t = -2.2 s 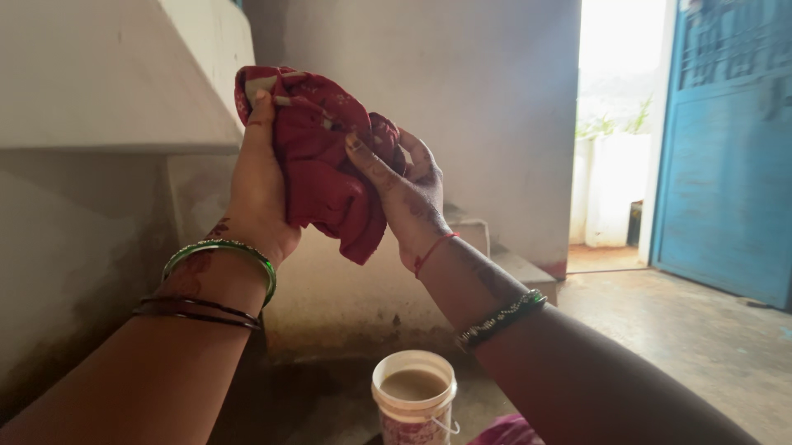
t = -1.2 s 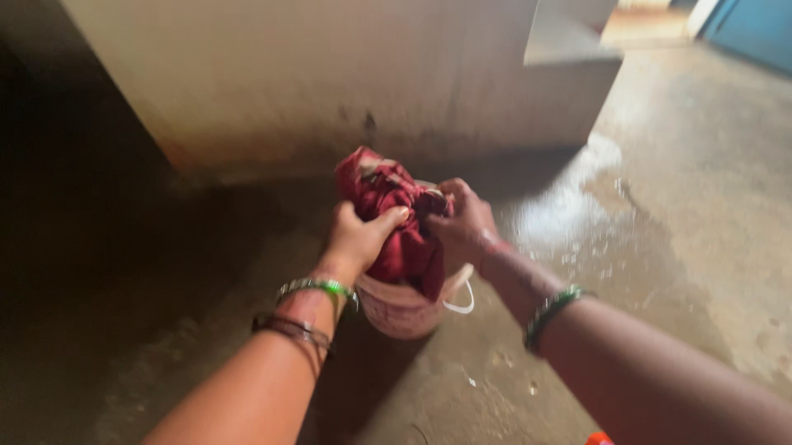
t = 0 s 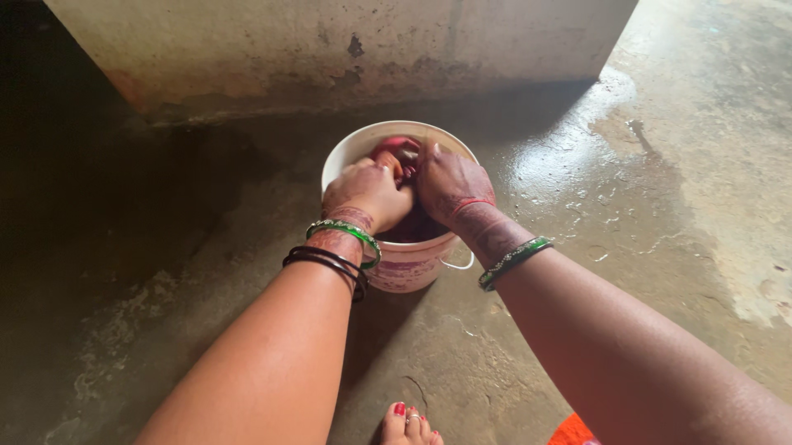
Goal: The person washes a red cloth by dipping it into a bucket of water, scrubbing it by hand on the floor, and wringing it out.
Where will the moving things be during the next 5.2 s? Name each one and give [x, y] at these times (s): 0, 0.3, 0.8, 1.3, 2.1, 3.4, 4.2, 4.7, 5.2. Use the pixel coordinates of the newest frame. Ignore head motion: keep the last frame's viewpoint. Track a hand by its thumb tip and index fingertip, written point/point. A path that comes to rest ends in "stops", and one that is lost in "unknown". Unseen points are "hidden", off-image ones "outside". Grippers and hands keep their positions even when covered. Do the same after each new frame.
red and white cloth: [402, 167] [405, 169] [410, 194] [410, 166] [401, 189] [410, 180] [390, 158] [403, 161] [401, 150]
left hand: [410, 185]/[395, 171] [397, 227]/[394, 211] [399, 203]/[394, 175] [392, 228]/[387, 218] [406, 223]/[387, 193] [391, 232]/[389, 225] [332, 82]/[359, 90] [356, 104]/[408, 130] [350, 90]/[394, 93]
right hand: [425, 163]/[431, 159] [424, 201]/[424, 194] [409, 190]/[430, 175] [425, 198]/[426, 184] [411, 164]/[406, 158] [417, 201]/[419, 200] [412, 111]/[394, 139] [417, 85]/[410, 92] [415, 60]/[404, 75]

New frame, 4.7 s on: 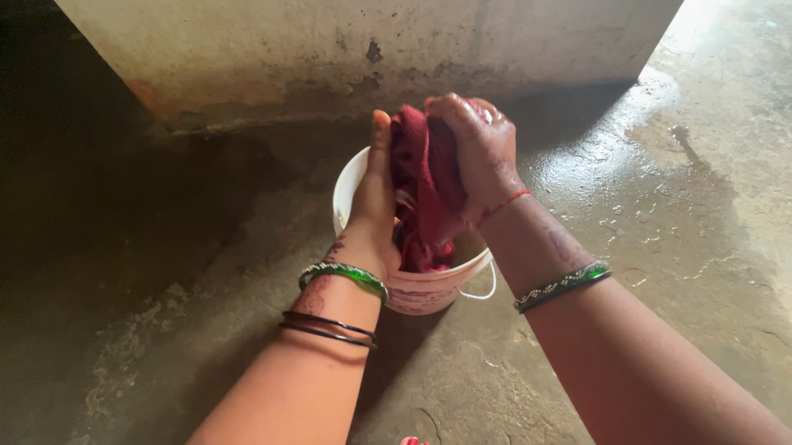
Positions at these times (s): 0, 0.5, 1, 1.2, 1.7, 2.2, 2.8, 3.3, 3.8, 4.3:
red and white cloth: [424, 183] [421, 173] [413, 151] [397, 136] [406, 178] [403, 190] [402, 199] [398, 191] [413, 174] [403, 174]
left hand: [375, 123]/[429, 148] [369, 109]/[417, 111] [330, 89]/[378, 87] [307, 97]/[362, 81] [356, 139]/[401, 138] [360, 134]/[391, 136] [358, 147]/[383, 141] [340, 150]/[367, 138] [368, 132]/[332, 126] [389, 128]/[364, 131]
right hand: [442, 103]/[434, 109] [441, 76]/[427, 90] [486, 84]/[400, 128] [433, 114]/[382, 133] [391, 123]/[380, 128] [410, 117]/[399, 117] [419, 125]/[387, 148] [442, 105]/[365, 162] [458, 112]/[377, 141] [414, 122]/[396, 129]

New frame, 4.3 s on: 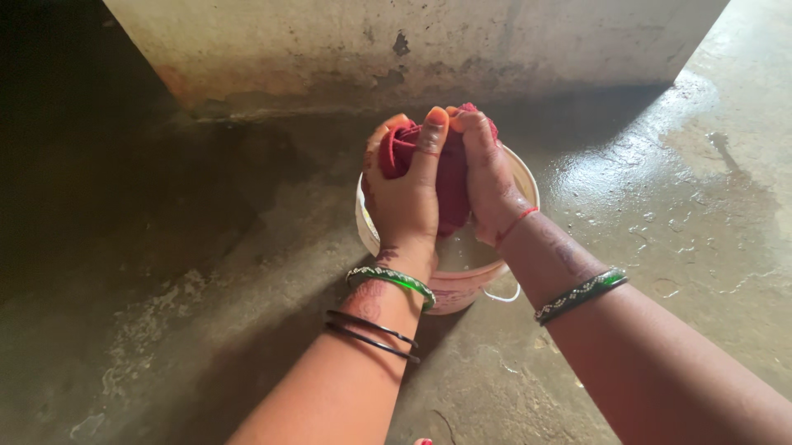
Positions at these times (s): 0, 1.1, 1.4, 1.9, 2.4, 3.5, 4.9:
red and white cloth: [448, 169] [445, 188] [447, 189] [309, 124] [342, 188] stops
left hand: [438, 121]/[405, 124] [405, 152]/[424, 147] [404, 151]/[421, 144] [231, 116]/[257, 99] [390, 156]/[391, 158] [544, 133]/[544, 141] unknown
right hand: [459, 116]/[436, 124] [465, 132]/[439, 144] [467, 130]/[440, 139] [374, 128]/[390, 73] [368, 236]/[366, 164] [542, 219]/[519, 159] unknown

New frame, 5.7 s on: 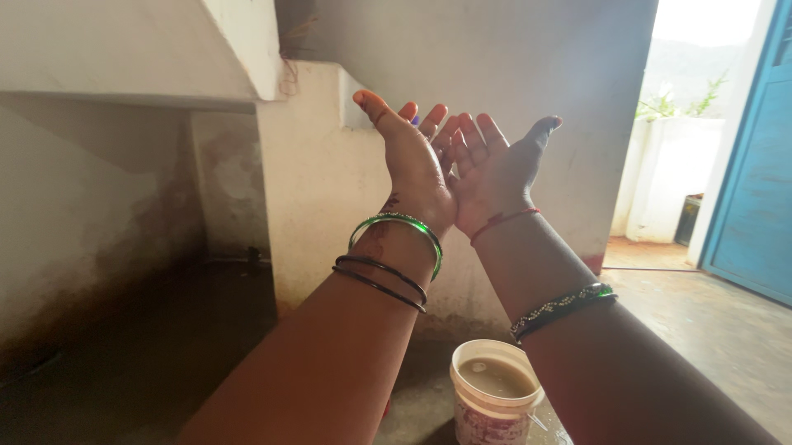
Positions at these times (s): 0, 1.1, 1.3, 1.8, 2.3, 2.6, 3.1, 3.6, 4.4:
red and white cloth: [377, 433] [377, 433] [377, 433] [377, 433] [377, 433] [377, 433] [324, 408] [340, 408] [334, 374]
left hand: [355, 102]/[416, 105] [358, 186]/[409, 177] [320, 206]/[371, 200] [243, 226]/[305, 216] [211, 243]/[286, 231] [215, 278]/[279, 268] [323, 382]/[325, 386] [338, 415]/[340, 403] [336, 386]/[338, 375]
right hand: [556, 122]/[479, 115] [520, 187]/[460, 179] [474, 205]/[421, 201] [417, 225]/[363, 217] [408, 248]/[351, 236] [386, 281]/[334, 272] [335, 378]/[342, 368] [341, 404]/[344, 388] [341, 379]/[344, 366]

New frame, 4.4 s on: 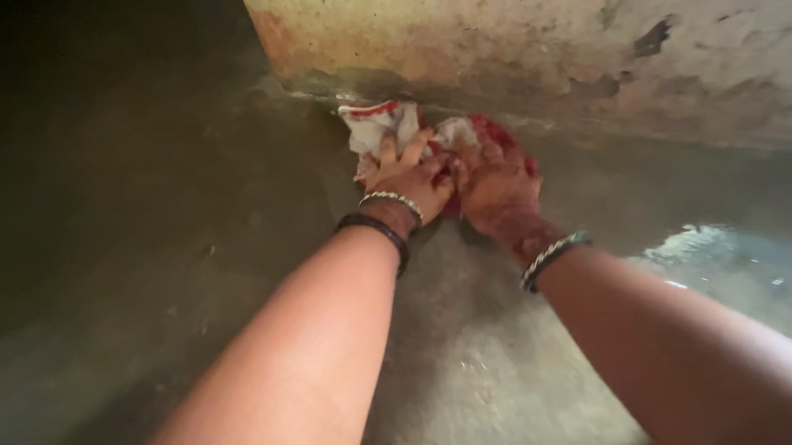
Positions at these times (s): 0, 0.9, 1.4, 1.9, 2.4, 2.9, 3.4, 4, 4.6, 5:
red and white cloth: [439, 155] [451, 309] [445, 210] [446, 186] [441, 290] [461, 332] [457, 251] [440, 173] [440, 221] [450, 307]
left hand: [449, 183]/[448, 158] [467, 409]/[474, 323] [459, 280]/[465, 211] [473, 249]/[464, 187] [480, 389]/[458, 294] outside/[476, 345] [465, 334]/[470, 256] [456, 238]/[453, 176] [473, 299]/[456, 217] [489, 428]/[468, 317]
right hand: [457, 169]/[459, 140] outside/[481, 310] [457, 300]/[472, 193] [452, 268]/[461, 179] [447, 406]/[463, 276] outside/[481, 345] [457, 353]/[471, 244] [445, 260]/[455, 161] [444, 320]/[470, 211] outside/[492, 305]

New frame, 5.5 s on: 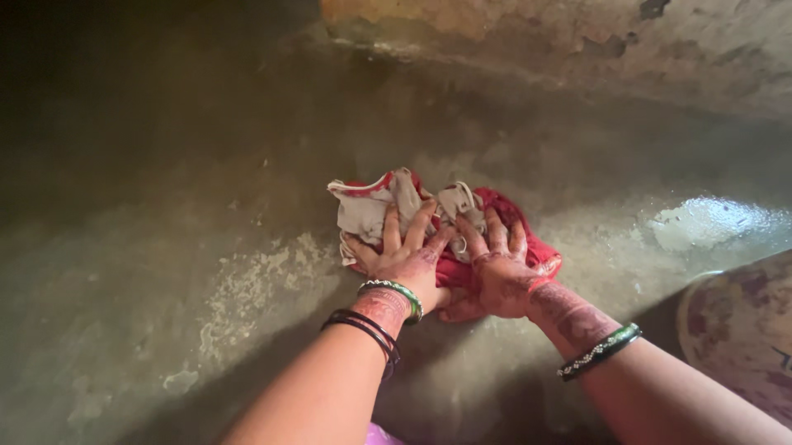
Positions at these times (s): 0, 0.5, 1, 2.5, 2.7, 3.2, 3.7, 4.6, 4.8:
red and white cloth: [441, 232] [438, 176] [439, 118] [452, 238] [452, 237] [453, 210] [453, 159] [457, 140] [464, 180]
left hand: [446, 306]/[450, 234] [447, 240]/[450, 176] [450, 176]/[452, 118] [459, 310]/[454, 231] [467, 306]/[455, 226] [463, 276]/[459, 203] [456, 221]/[460, 155] [472, 202]/[465, 137] [479, 245]/[473, 175]
right hand: [448, 324]/[462, 218] [441, 255]/[458, 162] [443, 192]/[460, 103] [443, 333]/[465, 222] [446, 334]/[465, 221] [449, 299]/[466, 203] [451, 240]/[466, 156] [455, 220]/[472, 138] [457, 262]/[478, 176]

